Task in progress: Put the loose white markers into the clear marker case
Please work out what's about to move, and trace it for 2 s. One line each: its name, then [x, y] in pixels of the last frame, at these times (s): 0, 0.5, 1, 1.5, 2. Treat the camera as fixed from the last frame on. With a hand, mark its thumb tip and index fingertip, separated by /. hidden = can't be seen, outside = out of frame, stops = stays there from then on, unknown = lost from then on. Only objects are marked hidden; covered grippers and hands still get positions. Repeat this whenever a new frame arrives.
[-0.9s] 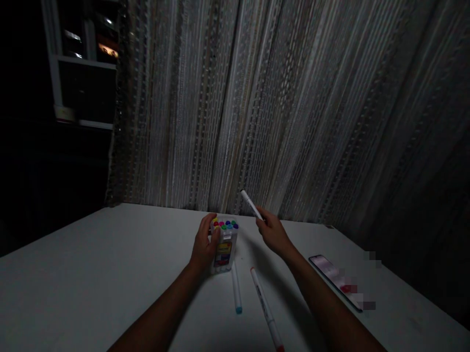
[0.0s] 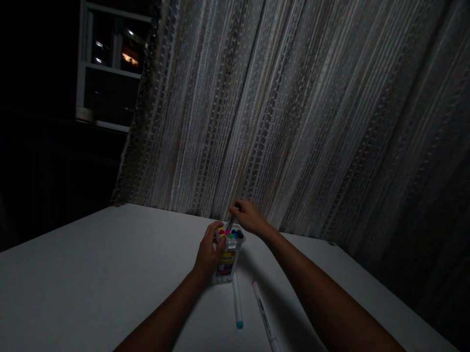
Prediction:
right hand: [229, 207]/[231, 213] [226, 215]/[225, 219] [225, 223]/[222, 227] stops

